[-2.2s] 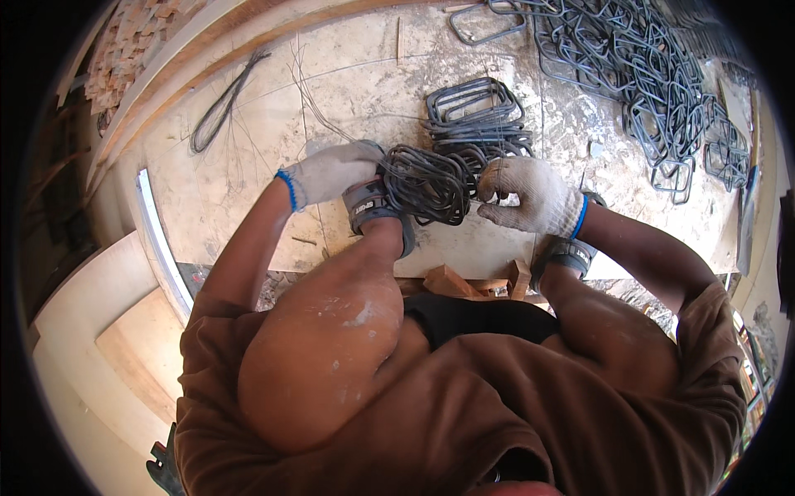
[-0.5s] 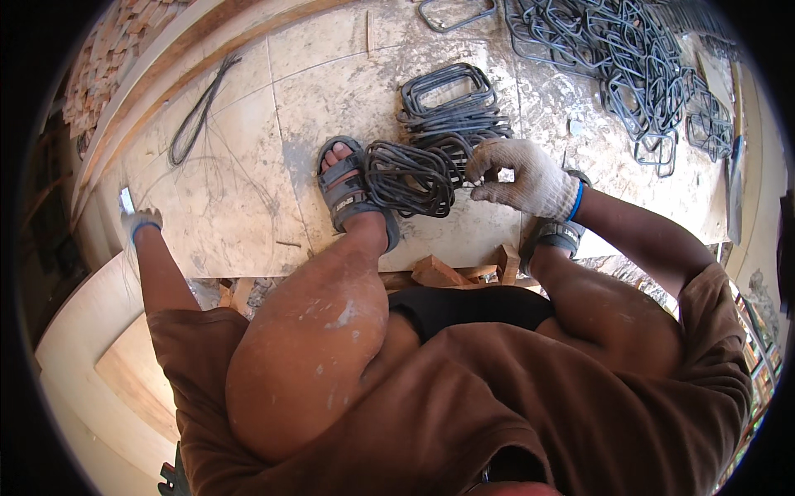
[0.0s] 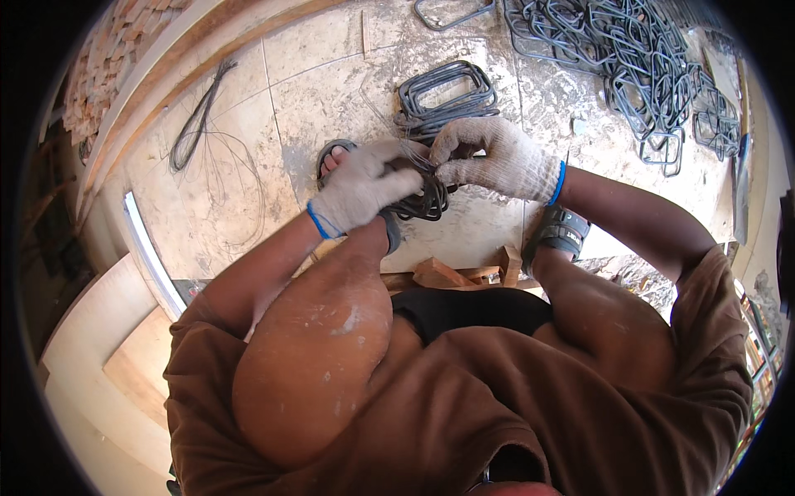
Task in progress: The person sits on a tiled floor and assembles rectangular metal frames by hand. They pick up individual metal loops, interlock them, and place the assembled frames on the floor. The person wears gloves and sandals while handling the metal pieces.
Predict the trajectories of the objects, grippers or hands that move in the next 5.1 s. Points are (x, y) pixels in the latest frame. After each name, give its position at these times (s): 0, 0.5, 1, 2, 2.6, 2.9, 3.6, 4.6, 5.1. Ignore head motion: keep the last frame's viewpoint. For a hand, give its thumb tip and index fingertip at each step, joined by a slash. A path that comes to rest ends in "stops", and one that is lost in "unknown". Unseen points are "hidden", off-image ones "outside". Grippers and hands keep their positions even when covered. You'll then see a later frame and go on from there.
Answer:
thin tie wire: (385, 118) (412, 149) (410, 149) (406, 149) (360, 136) (354, 140) (361, 117) (351, 17) (349, 10)
blue-grey bunch of metal loops: (447, 102) (447, 102) (447, 102) (447, 102) (447, 102) (447, 102) (447, 102) (447, 102) (457, 130)
left hand: (413, 169)/(416, 157) (406, 177)/(408, 172) (431, 116)/(430, 114) (408, 166)/(394, 178) (412, 120)/(415, 104) (404, 122)/(414, 128) (402, 129)/(413, 133) outside unknown
right hand: (443, 178)/(440, 166) (438, 151)/(435, 151) (431, 139)/(420, 152) (423, 164)/(428, 159) (424, 169)/(427, 164) (424, 164)/(434, 163) (420, 136)/(424, 123) (409, 200)/(397, 170) (421, 86)/(419, 74)

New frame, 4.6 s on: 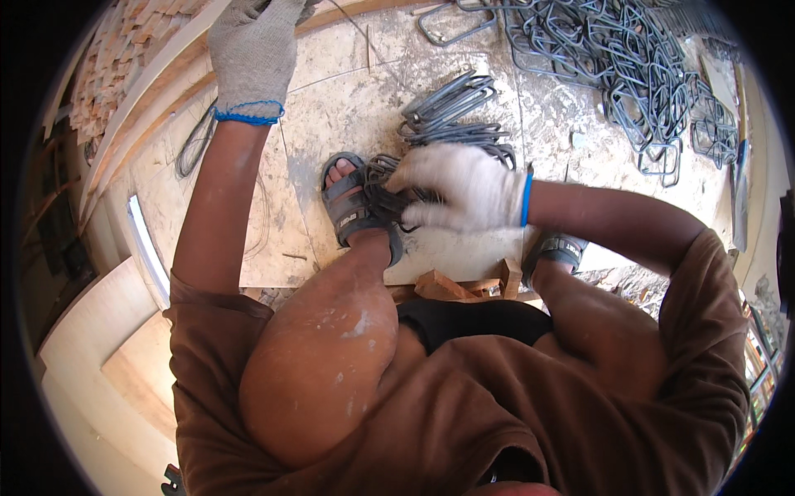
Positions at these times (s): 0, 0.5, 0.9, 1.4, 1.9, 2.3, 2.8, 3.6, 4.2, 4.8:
thin tie wire: (360, 31) (360, 25) (298, 74) (275, 97) (275, 97) (263, 107) stops
dark bunch of metal loops: (391, 192) (391, 192) (391, 192) (391, 192) (391, 192) (391, 192) (413, 195) (501, 181) (507, 186) (507, 186)
blue-grey bunch of metal loops: (457, 122) (460, 145) (456, 137) (456, 137) (456, 137) (459, 140) (462, 152) (575, 175) stops
right hand: (413, 212)/(401, 183) (426, 101)/(424, 88) unknown

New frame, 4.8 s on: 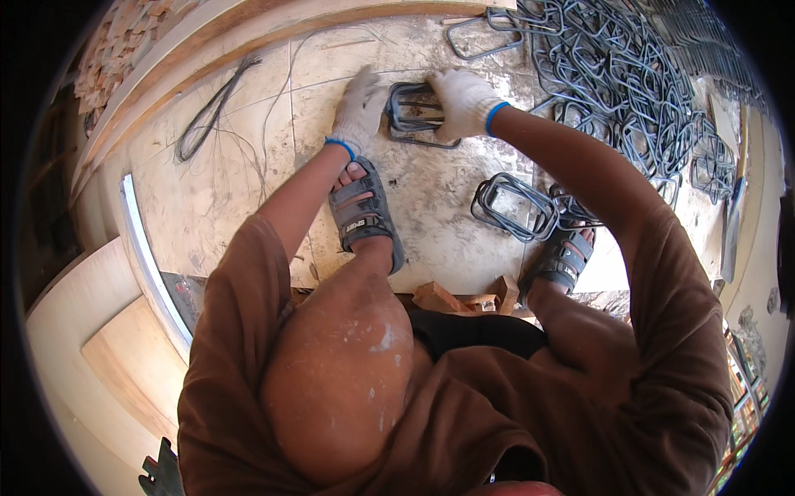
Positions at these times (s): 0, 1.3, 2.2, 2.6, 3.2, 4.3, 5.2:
rectangular metal loop: (420, 117) (428, 130) (434, 130) (443, 130) (372, 127) (422, 123) (441, 132)
rectangular metal loop: (422, 114) (432, 113) (453, 120) (453, 120) (437, 121) (444, 122) (444, 122)
rectangular metal loop: hidden (432, 109) (481, 69) (498, 73) (506, 75) stops
rectangular metal loop: hidden hidden (481, 66) (498, 72) (505, 73) stops
left hand: (390, 95)/(373, 68) (439, 164)/(415, 151) (420, 139)/(410, 86) (433, 138)/(444, 96) (396, 150)/(353, 135) (466, 145)/(410, 125) (406, 136)/(407, 138)
right hand: (443, 126)/(442, 84) (439, 148)/(459, 95) (478, 100)/(500, 60) (500, 95)/(517, 49) (446, 141)/(459, 93) (477, 130)/(494, 83) (466, 121)/(419, 111)

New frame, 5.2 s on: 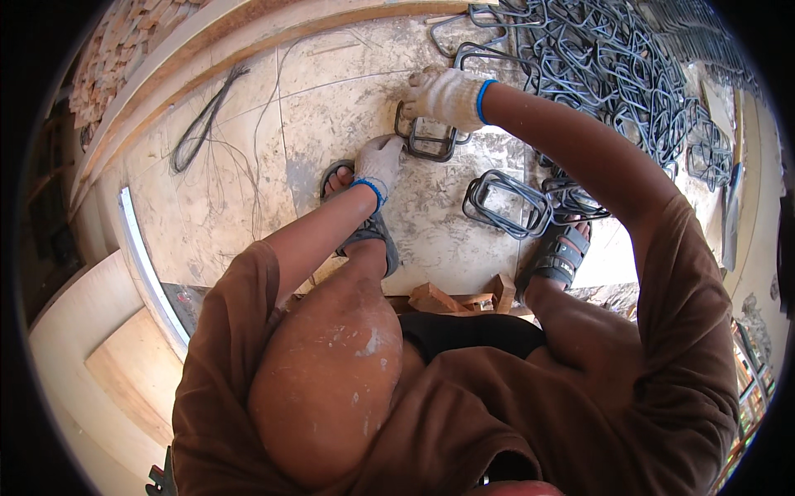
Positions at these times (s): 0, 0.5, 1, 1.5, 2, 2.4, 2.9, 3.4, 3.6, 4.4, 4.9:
left hand: (397, 136)/(399, 138) (389, 128)/(394, 135) (396, 126)/(390, 130) (396, 121)/(391, 120) (397, 114)/(393, 117) (395, 118)/(390, 118) (399, 115)/(396, 107) (396, 95)/(409, 85) (391, 101)/(408, 92) (400, 123)/(392, 124) (399, 126)/(387, 127)
right hand: (456, 119)/(408, 111) (441, 141)/(450, 96) (443, 143)/(438, 92) (499, 89)/(493, 72) (470, 112)/(480, 108) (471, 109)/(477, 105) (473, 109)/(485, 102) (451, 149)/(437, 91) (444, 153)/(429, 90) (445, 136)/(455, 97) (446, 130)/(457, 83)

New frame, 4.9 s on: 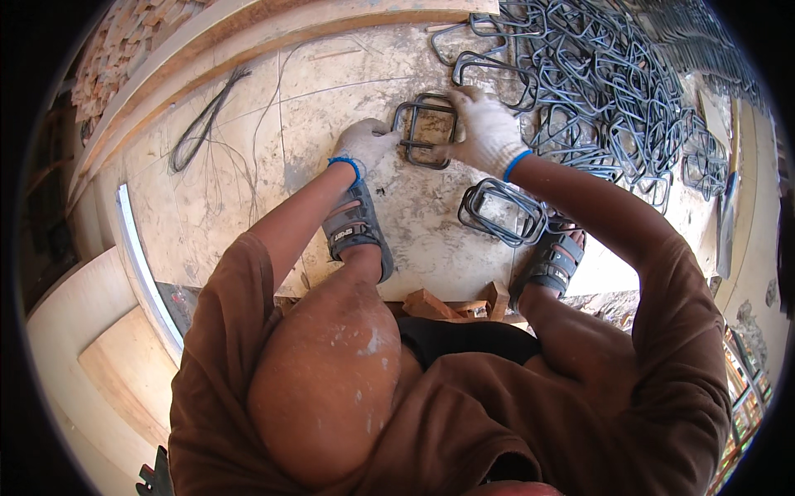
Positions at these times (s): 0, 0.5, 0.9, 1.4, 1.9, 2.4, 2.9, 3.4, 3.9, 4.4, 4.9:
rectangular metal loop: (493, 79) (492, 87) (507, 72) (457, 85) (424, 122) (426, 123) (432, 126) (432, 126) (419, 123) (417, 123) (429, 131)
left hand: (398, 134)/(386, 134) (396, 127)/(383, 119) (408, 112)/(396, 99) (412, 86)/(410, 81) (392, 122)/(390, 127) (397, 124)/(387, 132) (423, 151)/(423, 159) (419, 153)/(419, 162) (395, 124)/(399, 128) (402, 118)/(405, 115) (421, 113)/(414, 105)
right hand: (445, 139)/(457, 92) (506, 100)/(509, 95) (530, 67)/(530, 66) (506, 72)/(494, 85) (451, 149)/(464, 103) (455, 150)/(465, 106) (470, 106)/(422, 90) (462, 107)/(434, 96) (467, 129)/(448, 91) (428, 165)/(463, 130) (430, 164)/(436, 168)

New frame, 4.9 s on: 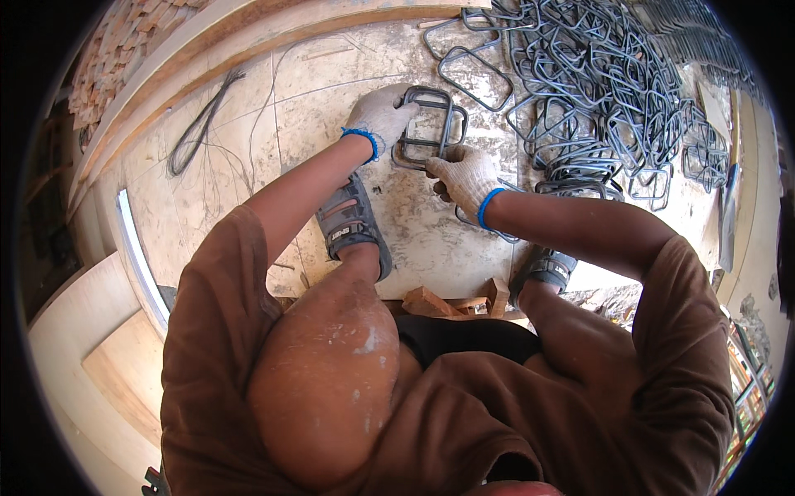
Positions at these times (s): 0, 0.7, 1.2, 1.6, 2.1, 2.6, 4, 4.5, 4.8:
rectangular metal loop: (476, 78) (476, 78) (474, 75) (470, 74) (472, 74) (427, 115) (427, 126) stops
left hand: (415, 110)/(408, 102) (420, 112)/(409, 92) (386, 124)/(363, 111) (407, 132)/(392, 123) (411, 120)/(397, 124) (419, 118)/(413, 119) (408, 149)/(395, 154) (392, 138)/(384, 147) (385, 135)/(378, 142)
right hand: (425, 162)/(432, 165) (433, 157)/(440, 162) (471, 94)/(487, 62) (461, 95)/(482, 52) (468, 97)/(485, 58) (452, 88)/(442, 62) (435, 90)/(441, 86) (478, 79)/(485, 63) (482, 65)/(486, 58)

